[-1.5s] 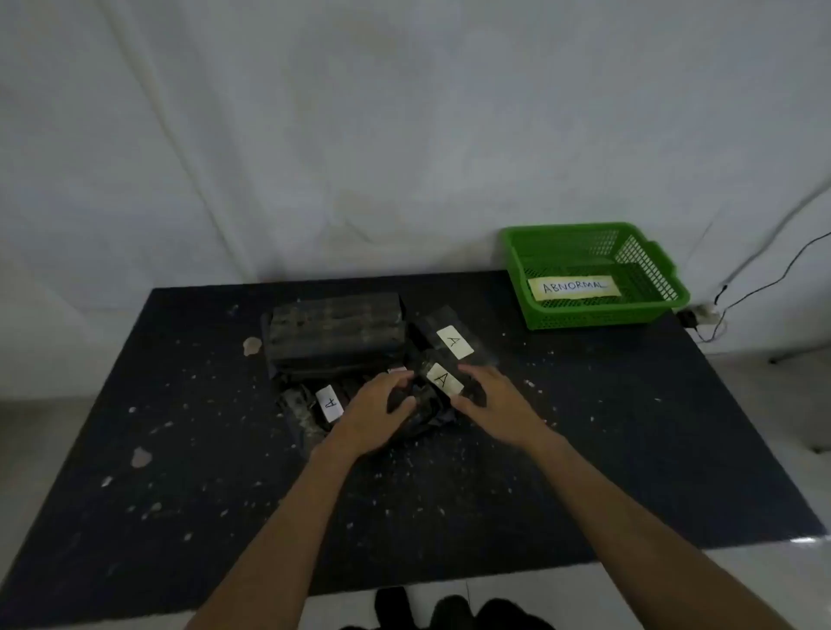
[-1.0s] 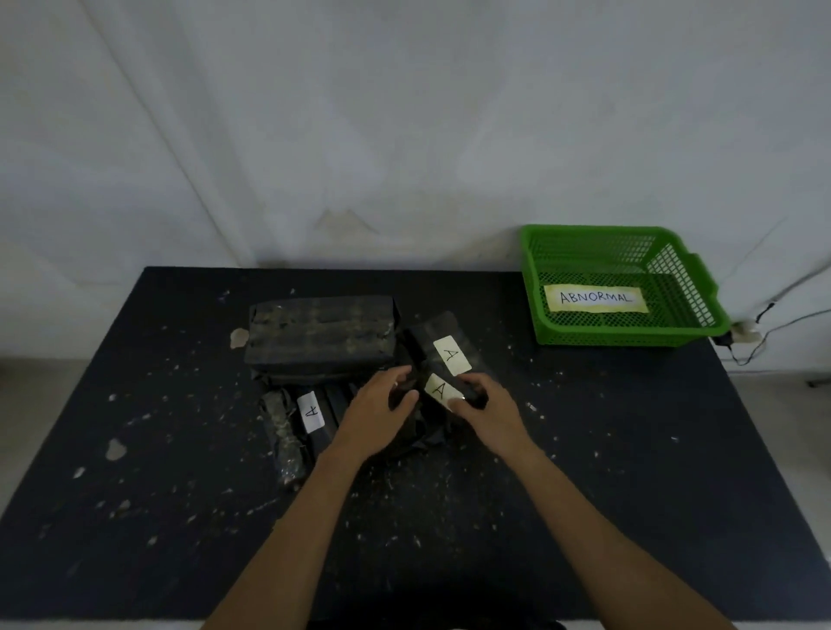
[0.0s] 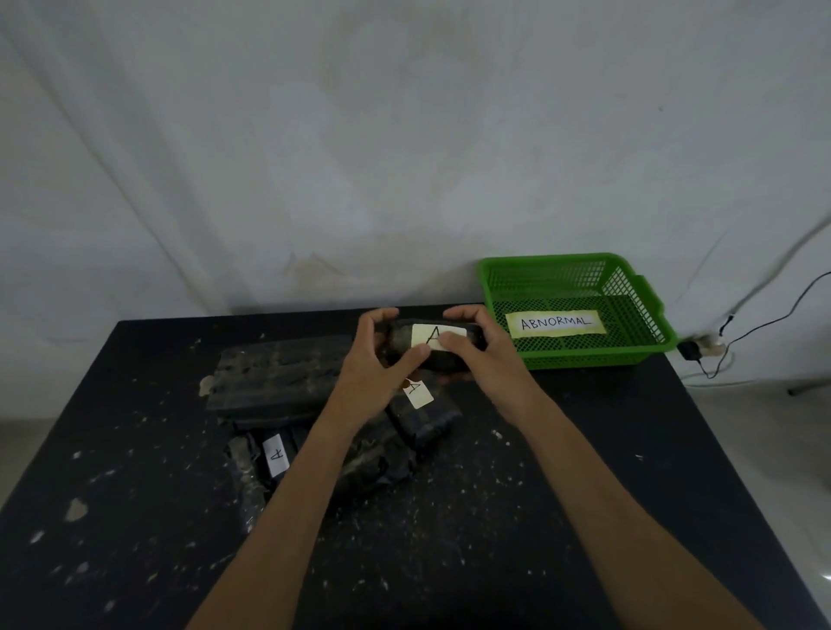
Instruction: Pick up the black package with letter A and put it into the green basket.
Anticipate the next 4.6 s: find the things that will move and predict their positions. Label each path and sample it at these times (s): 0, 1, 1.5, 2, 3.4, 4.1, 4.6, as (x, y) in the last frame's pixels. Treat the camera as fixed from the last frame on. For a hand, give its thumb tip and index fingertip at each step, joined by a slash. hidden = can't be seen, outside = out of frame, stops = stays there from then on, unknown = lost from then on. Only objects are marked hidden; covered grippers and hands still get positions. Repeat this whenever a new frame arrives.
small black package labeled A: (435, 343) (441, 336) (442, 332) (445, 332) (448, 320) (445, 320) (441, 326)
left hand: (427, 346)/(401, 314) (419, 323)/(425, 330) (428, 335)/(425, 321) (435, 309)/(444, 320) (432, 299)/(447, 300) (435, 307)/(450, 307) (410, 307)/(432, 308)
right hand: (441, 335)/(443, 321) (450, 322)/(456, 330) (450, 329)/(462, 315) (463, 320)/(449, 309) (454, 323)/(455, 301) (451, 308)/(458, 312) (462, 304)/(451, 300)

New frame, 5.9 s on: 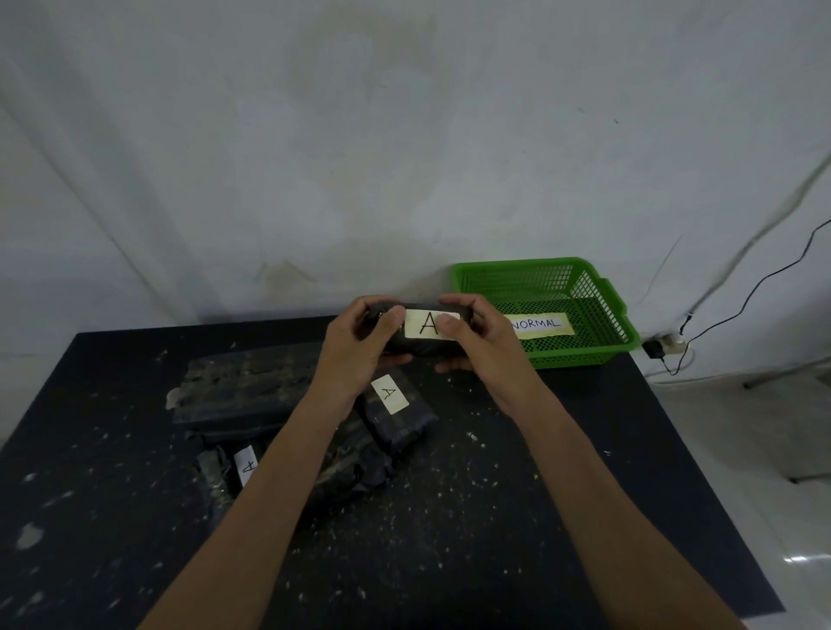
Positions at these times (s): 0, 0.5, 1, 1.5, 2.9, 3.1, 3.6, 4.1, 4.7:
small black package labeled A: (421, 326) (444, 317) (451, 316) (494, 312) (525, 300) (504, 304) (498, 311) (497, 312) (488, 302)
left hand: (399, 310)/(402, 305) (429, 323)/(436, 311) (437, 319)/(422, 295) (482, 306)/(475, 295) (479, 307)/(466, 289) (474, 306)/(464, 284) (467, 310)/(453, 286) (469, 305)/(455, 284) (477, 295)/(459, 278)
right hand: (441, 314)/(439, 301) (446, 300)/(460, 277) (468, 316)/(456, 293) (503, 317)/(497, 286) (522, 312)/(524, 294) (499, 311)/(504, 296) (482, 315)/(491, 310) (493, 312)/(507, 298) (488, 306)/(494, 293)

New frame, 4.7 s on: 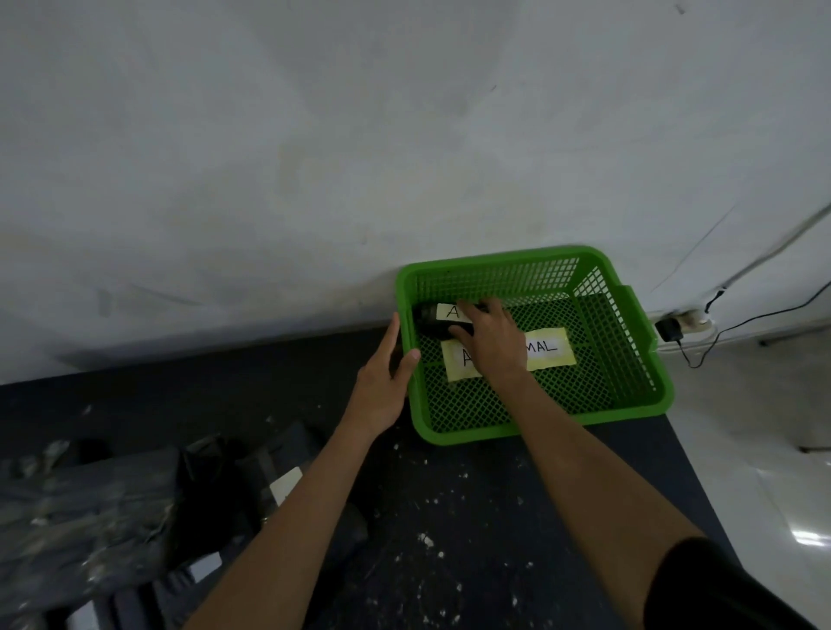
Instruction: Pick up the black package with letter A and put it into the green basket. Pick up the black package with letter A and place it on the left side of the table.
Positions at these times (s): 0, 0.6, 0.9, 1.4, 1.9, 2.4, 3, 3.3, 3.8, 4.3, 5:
small black package labeled A: (453, 320) (451, 312) (457, 339) stops
medium black package labeled A: (292, 487) (292, 487) (292, 487) (302, 492) (337, 497) (286, 507) (280, 498) (277, 489) (256, 490) (241, 481) (259, 488)
left hand: (425, 344)/(400, 305) (422, 344)/(398, 303) (361, 389)/(365, 370) (277, 577)/(263, 520) (268, 558)/(194, 485) (193, 604)/(126, 467) (203, 603)/(94, 475) outside/(75, 441) outside/(72, 453) outside/(75, 511) outside/(44, 457)
right hand: (452, 327)/(461, 302) (453, 316)/(470, 296) (425, 370)/(434, 355) (299, 545)/(358, 489) (358, 552)/(384, 472) (254, 616)/(372, 433) (246, 591)/(358, 463) (247, 603)/(379, 421) outside/(325, 461) outside/(325, 473) (205, 610)/(369, 428)

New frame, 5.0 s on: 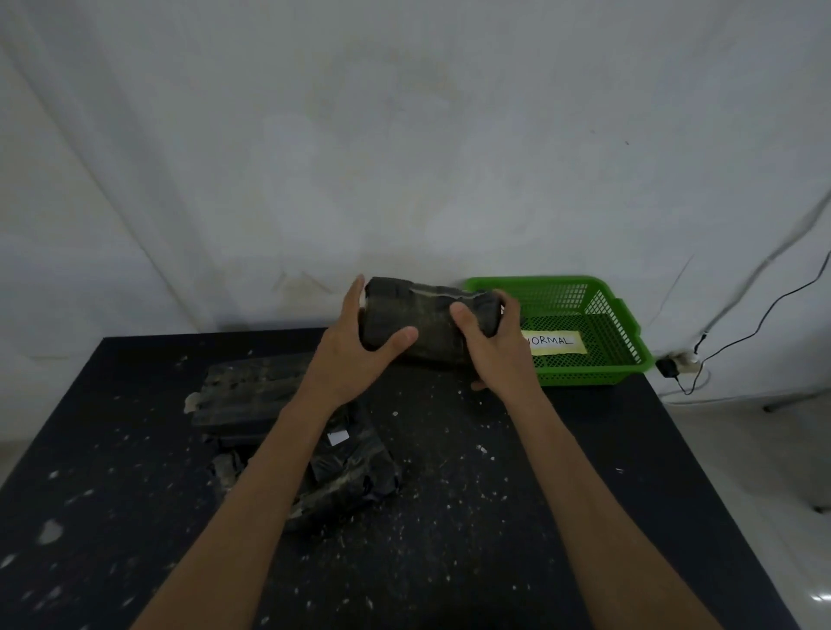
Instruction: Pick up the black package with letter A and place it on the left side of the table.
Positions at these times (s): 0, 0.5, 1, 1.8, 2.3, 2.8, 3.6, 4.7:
medium black package labeled A: (428, 321) (421, 322) (425, 320) (425, 315) (430, 310) (425, 308) (438, 297) (239, 368)
left hand: (415, 330)/(366, 274) (410, 329)/(367, 290) (401, 320)/(366, 297) (416, 293)/(406, 298) (420, 288)/(405, 286) (397, 270)/(377, 258) (425, 283)/(409, 266) (227, 357)/(210, 306)
right hand: (448, 303)/(487, 286) (429, 337)/(477, 291) (446, 309)/(483, 275) (434, 296)/(441, 267) (442, 294)/(448, 272) (438, 326)/(468, 259) (450, 274)/(454, 270) (265, 294)/(278, 302)

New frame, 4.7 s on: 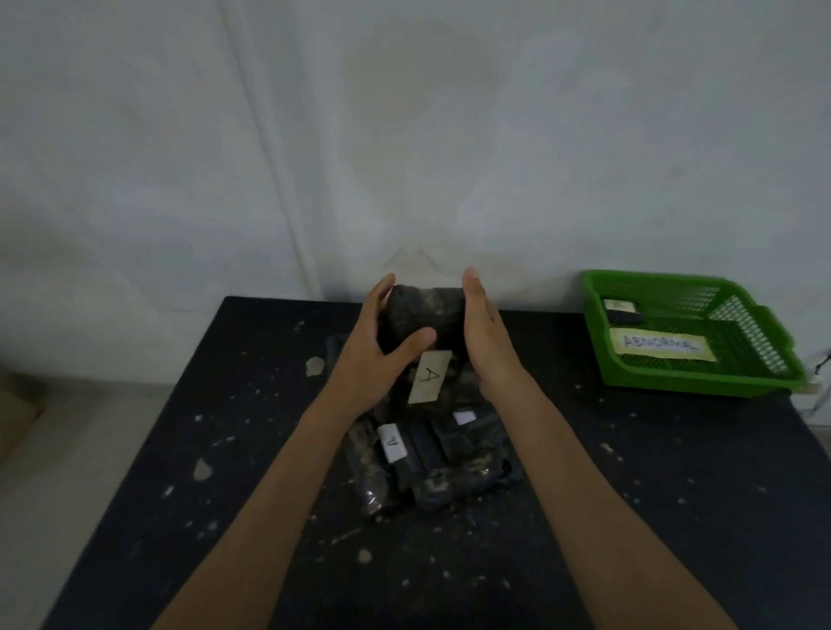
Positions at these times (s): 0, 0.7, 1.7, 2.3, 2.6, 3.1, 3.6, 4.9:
medium black package labeled A: (426, 340) (265, 352) (247, 325) stops
large black package labeled A: (454, 374) (454, 374) (454, 374) (389, 341) (423, 313) (486, 335) (526, 336) (511, 335)
left hand: (433, 329)/(402, 276) (242, 353)/(246, 363) (237, 325)/(220, 323) (391, 350)/(344, 328) (422, 319)/(356, 289) (465, 337)/(384, 282) (478, 339)/(409, 269) (458, 342)/(387, 250)
right hand: (466, 269)/(451, 277) (304, 341)/(330, 318) (328, 344)/(352, 321) (419, 350)/(490, 331) (440, 325)/(531, 298) (486, 329)/(583, 304) (517, 331)/(581, 293) (509, 342)/(604, 269)

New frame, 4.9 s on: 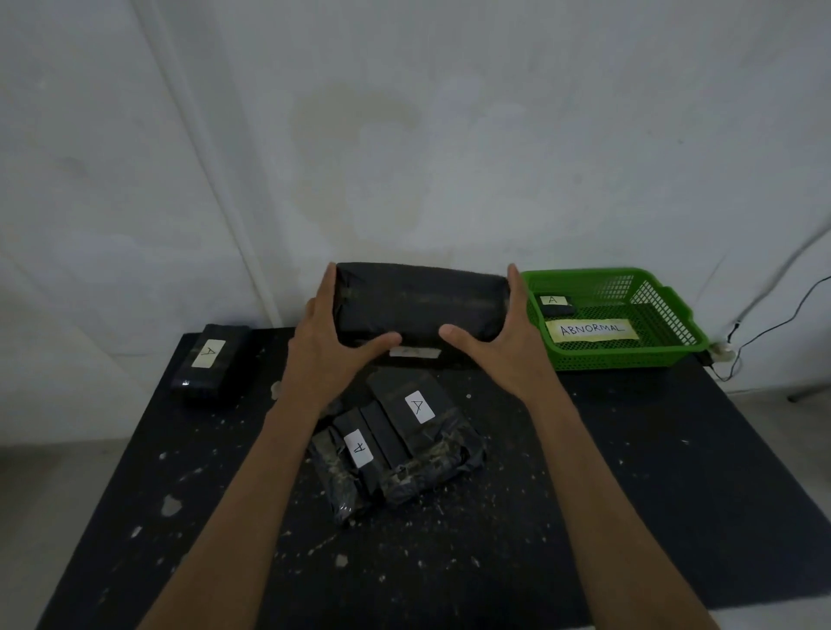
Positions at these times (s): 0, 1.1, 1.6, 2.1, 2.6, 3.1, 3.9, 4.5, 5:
large black package labeled A: (421, 309) (418, 325) (423, 307) (422, 312) (421, 316) (432, 310) (446, 359) (436, 293) (431, 290)
left hand: (399, 335)/(330, 263) (397, 329)/(333, 285) (399, 336)/(334, 275) (405, 326)/(346, 287) (394, 325)/(345, 313) (403, 323)/(347, 310) (437, 280)/(413, 279) (422, 287)/(401, 257) (416, 280)/(396, 250)
right hand: (441, 329)/(513, 261) (430, 324)/(506, 267) (458, 313)/(508, 291) (437, 328)/(501, 265) (436, 322)/(515, 259) (487, 290)/(504, 279) (454, 302)/(474, 267) (453, 287)/(470, 260) (447, 285)/(470, 255)

